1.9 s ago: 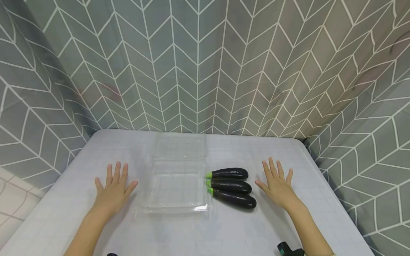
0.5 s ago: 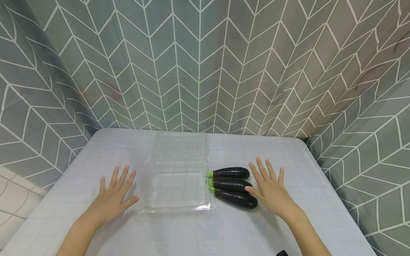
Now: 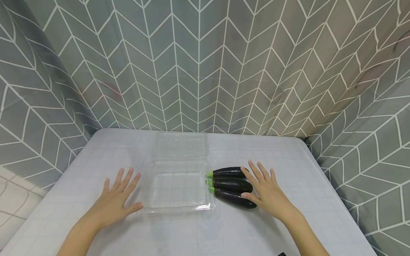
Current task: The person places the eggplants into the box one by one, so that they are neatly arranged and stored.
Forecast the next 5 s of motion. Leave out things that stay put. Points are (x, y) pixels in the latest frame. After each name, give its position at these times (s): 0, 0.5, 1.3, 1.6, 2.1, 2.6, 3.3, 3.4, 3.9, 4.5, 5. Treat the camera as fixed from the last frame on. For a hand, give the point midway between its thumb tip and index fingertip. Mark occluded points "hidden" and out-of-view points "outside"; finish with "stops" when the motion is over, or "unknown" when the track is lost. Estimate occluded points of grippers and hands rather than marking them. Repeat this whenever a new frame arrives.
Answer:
dark purple eggplant with green stem: (235, 198) (235, 198) (235, 198) (235, 198) (235, 197) (239, 197) (237, 179) (235, 177) (226, 171) (212, 170) (192, 180)
right hand: (241, 183) (238, 188) (237, 197) (240, 202) (240, 203) (246, 202) (246, 184) (244, 183) (235, 177) (220, 175) (200, 184)

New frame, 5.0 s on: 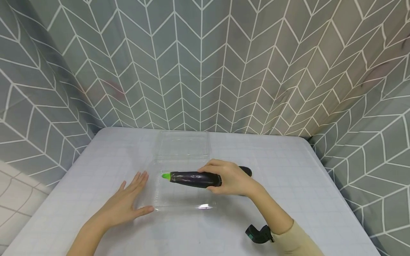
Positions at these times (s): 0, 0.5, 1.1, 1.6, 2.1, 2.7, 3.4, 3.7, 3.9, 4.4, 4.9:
dark purple eggplant with green stem: (193, 179) (180, 191) (180, 199) stops
dark purple eggplant with green stem: (233, 183) (233, 183) (233, 183) (233, 183) (233, 183) (233, 183) (233, 183) (233, 183) (235, 181) (237, 182) (245, 180)
right hand: (202, 183) (186, 194) (183, 194) (192, 189) (208, 184) (226, 182) (238, 182) (238, 183) (237, 186) (240, 189) (251, 188)

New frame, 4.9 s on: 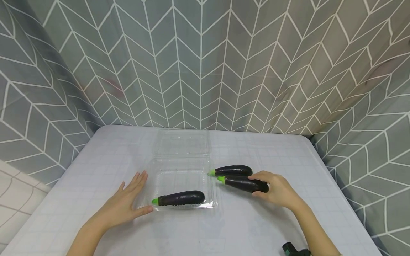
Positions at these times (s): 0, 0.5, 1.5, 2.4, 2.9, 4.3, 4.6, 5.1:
dark purple eggplant with green stem: (245, 184) (243, 175) (226, 167) (205, 167) (194, 171) (180, 185) (180, 185) (181, 181)
right hand: (251, 188) (250, 180) (234, 171) (212, 171) (201, 174) (185, 185) (184, 184) (188, 180)

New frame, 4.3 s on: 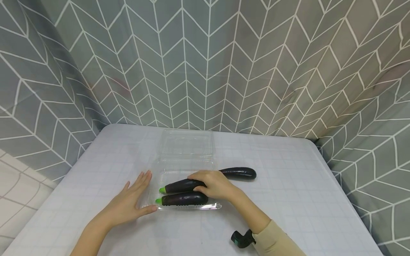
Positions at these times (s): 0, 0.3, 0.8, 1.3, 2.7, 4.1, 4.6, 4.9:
right hand: (189, 185) (188, 185) (193, 180) (200, 179) (231, 171) (240, 173) stops

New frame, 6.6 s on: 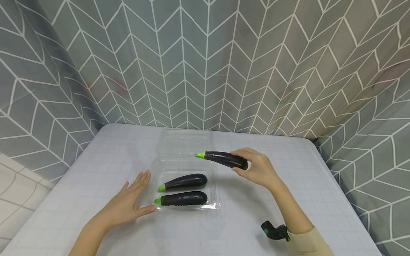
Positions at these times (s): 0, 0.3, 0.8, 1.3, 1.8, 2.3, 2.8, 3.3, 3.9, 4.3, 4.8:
dark purple eggplant with green stem: (224, 159) (218, 158) (210, 159) (202, 160) (195, 161) (188, 163) (185, 167) (187, 168) (188, 173) stops
right hand: (231, 163) (226, 162) (218, 162) (210, 163) (204, 163) (196, 165) (192, 168) (193, 170) (195, 170) (197, 169) (207, 166)

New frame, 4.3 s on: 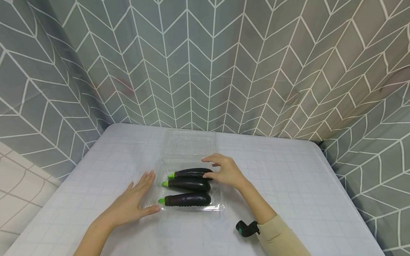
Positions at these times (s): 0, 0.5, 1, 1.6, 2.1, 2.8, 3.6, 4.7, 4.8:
right hand: (201, 170) (211, 167) (218, 164) (222, 156) (217, 152) (215, 152) (215, 154) (219, 159) (219, 161)

